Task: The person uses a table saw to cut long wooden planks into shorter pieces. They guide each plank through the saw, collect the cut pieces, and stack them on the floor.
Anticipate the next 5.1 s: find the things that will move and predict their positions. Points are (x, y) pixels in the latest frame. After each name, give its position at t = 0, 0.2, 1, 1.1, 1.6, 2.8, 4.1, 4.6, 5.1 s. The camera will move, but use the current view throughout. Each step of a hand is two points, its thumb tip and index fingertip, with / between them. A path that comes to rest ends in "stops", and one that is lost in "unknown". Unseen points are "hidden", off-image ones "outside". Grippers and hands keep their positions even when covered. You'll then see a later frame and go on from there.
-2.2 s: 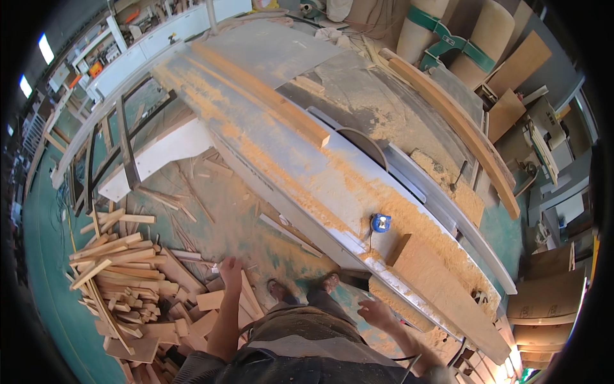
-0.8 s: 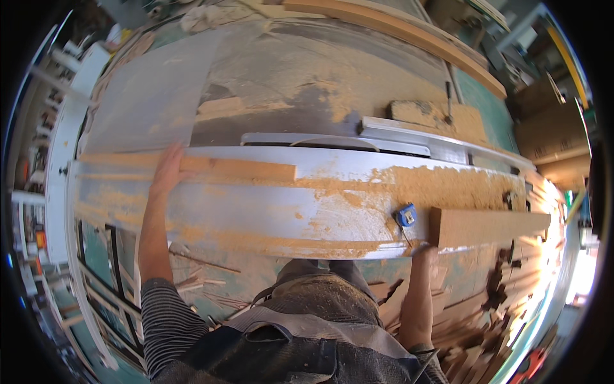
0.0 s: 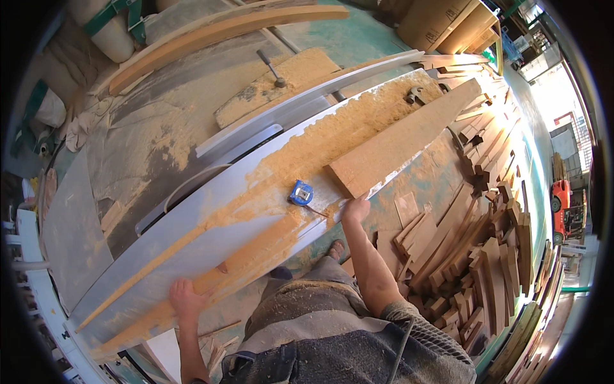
long light wooden plank: (209, 283) (217, 279) (290, 231) (327, 209) (383, 175) (352, 194) (269, 171) (240, 173) (228, 178)
metal sliding saw table with crosscut frame: (264, 206) (266, 198) (322, 160) (336, 162) (354, 158) (318, 174) (268, 208) stops
left hand: (212, 291)/(191, 288) (219, 286)/(199, 283) (282, 236)/(265, 231) (325, 213)/(309, 208) (383, 178)/(372, 176) (388, 157)/(374, 154) (242, 176)/(230, 196) (210, 193)/(205, 198) (197, 201)/(195, 206)
right hand: (365, 188)/(357, 200) (367, 185)/(357, 198) (401, 158)/(403, 159) (417, 153)/(422, 150) (435, 140)/(436, 141) (432, 107)/(430, 110) (431, 89)/(429, 94) (393, 87)/(393, 93) (384, 89)/(385, 95)

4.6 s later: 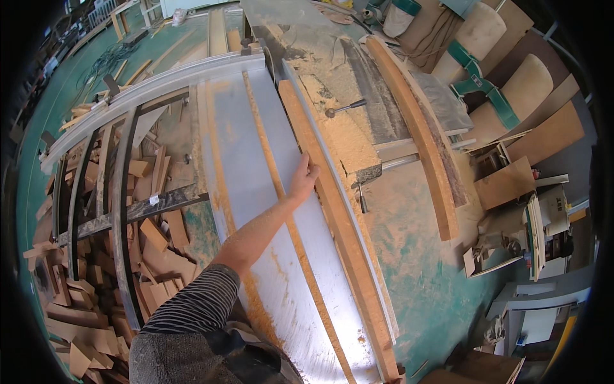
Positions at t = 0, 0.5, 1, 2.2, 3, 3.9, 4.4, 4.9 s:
long light wooden plank: (333, 206) (330, 191) (329, 187) (316, 161) (317, 163) (313, 148) (309, 138) (311, 136)
left hand: (318, 167)/(312, 159) (312, 149)/(306, 146) (308, 142)/(301, 135) (295, 112)/(289, 104) (316, 160)/(306, 143) (305, 134)/(295, 120) (302, 123)/(293, 111) (302, 120)/(294, 108)
right hand: (399, 378)/(392, 378) (398, 369)/(391, 370) (395, 363)/(388, 364) (383, 344)/(382, 342) (380, 330)/(374, 329) (370, 308)/(370, 312) (365, 300)/(368, 301) (366, 296)/(370, 297)

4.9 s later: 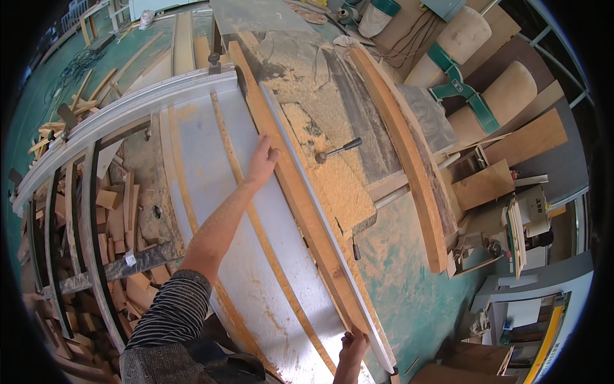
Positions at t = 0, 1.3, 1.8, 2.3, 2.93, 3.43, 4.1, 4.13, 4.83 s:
long light wooden plank: (288, 171) (295, 176) (291, 173) (284, 157) (276, 140) (274, 133) (265, 120) (265, 120) (268, 111)
left hand: (277, 151)/(267, 137) (306, 201)/(299, 186) (302, 194)/(296, 180) (294, 178)/(290, 167) (287, 160)/(281, 146) (298, 190)/(294, 175) (298, 184)/(292, 167) (298, 183)/(291, 166) (232, 180)/(228, 166)
right hand: (354, 327)/(358, 327) (362, 330)/(362, 337) (359, 325)/(358, 331) (356, 314)/(354, 322) (350, 299)/(348, 309) (346, 286)/(345, 297) (335, 262)/(335, 273) (334, 261)/(335, 272) (326, 238)/(326, 249)

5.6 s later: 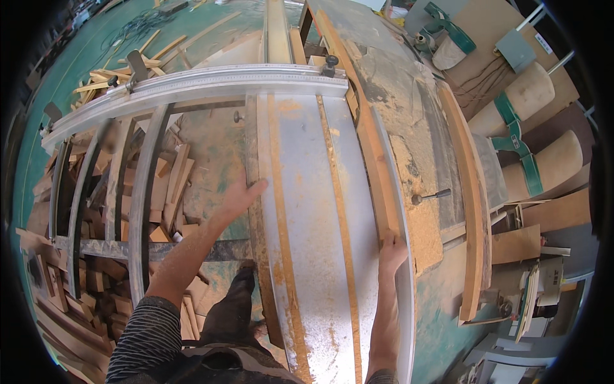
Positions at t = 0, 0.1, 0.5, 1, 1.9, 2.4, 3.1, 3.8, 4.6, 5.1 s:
long light wooden plank: (366, 117) (365, 115) (361, 102) (357, 91) (359, 88) (359, 81) (352, 76) (347, 71) (337, 48) (342, 39)
metal sliding saw table with crosscut frame: (323, 235) (323, 235) (322, 229) (324, 225) (324, 229) (321, 222) (316, 212) (312, 196) (305, 172) (312, 162)
left hand: (266, 182)/(243, 166) (265, 181)/(243, 164) (263, 170)/(249, 158) (264, 159)/(251, 147) (264, 157)/(251, 150) (263, 158)/(251, 149) (263, 150)/(251, 142) (260, 127)/(245, 122) (256, 121)/(243, 120) (258, 118)/(248, 117)
right hand: (391, 231)/(389, 243) (391, 227)/(388, 239) (386, 208)/(384, 220) (383, 188)/(383, 199) (392, 192)/(391, 176) (388, 191)/(388, 173) (382, 173)/(381, 154) (376, 155)/(375, 136) (374, 118)/(373, 101) (378, 111)/(382, 104)

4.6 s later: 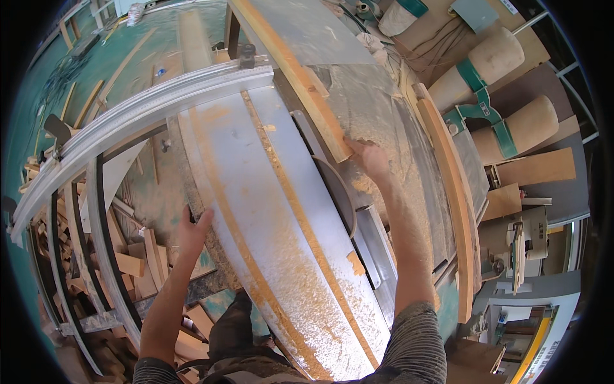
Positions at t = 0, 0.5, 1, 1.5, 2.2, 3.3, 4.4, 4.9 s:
long light wooden plank: (293, 73) (300, 62) (412, 161) (367, 383) outside hidden hidden hidden
metal sliding saw table with crosscut frame: (280, 230) (286, 224) (290, 235) (364, 382) stops
left hand: (210, 212)/(193, 204) (212, 210)/(199, 203) (216, 214)/(198, 205) (355, 294)/(353, 288) outside unknown
right hand: (352, 160)/(349, 138) (358, 159)/(361, 144) (486, 335)/(484, 327) outside outside unknown

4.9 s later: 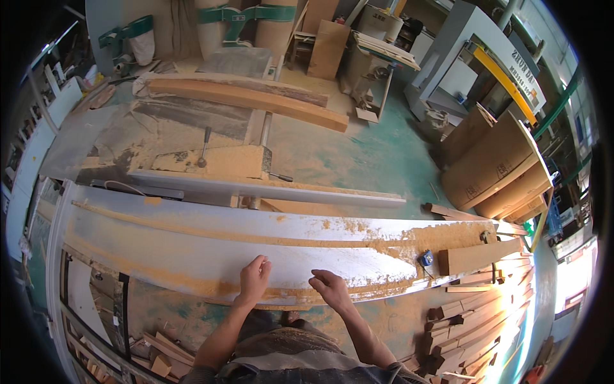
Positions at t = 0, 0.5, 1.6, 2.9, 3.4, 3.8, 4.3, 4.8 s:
long reddish-brown wooden plank: (249, 99) (249, 99) (282, 114) (304, 232) (270, 269) (213, 246) (177, 245) (183, 247)
metal sliding saw table with crosscut frame: (269, 254) (269, 254) (269, 254) (269, 254) (269, 254) (269, 254) (196, 246) (206, 240)
left hand: (270, 264)/(266, 260) (311, 243)/(306, 247) (314, 243)/(307, 246) (305, 244)/(319, 230) (243, 264)/(252, 257) (162, 289)/(163, 288) (136, 315)/(120, 312) (143, 319)/(129, 317)
right hand: (313, 281)/(315, 273) (348, 162)/(347, 161) (364, 158)/(369, 142) (448, 269)/(442, 264) (443, 254)/(436, 252) (376, 256)/(375, 260) (284, 277)/(284, 250) (285, 268)/(290, 249)

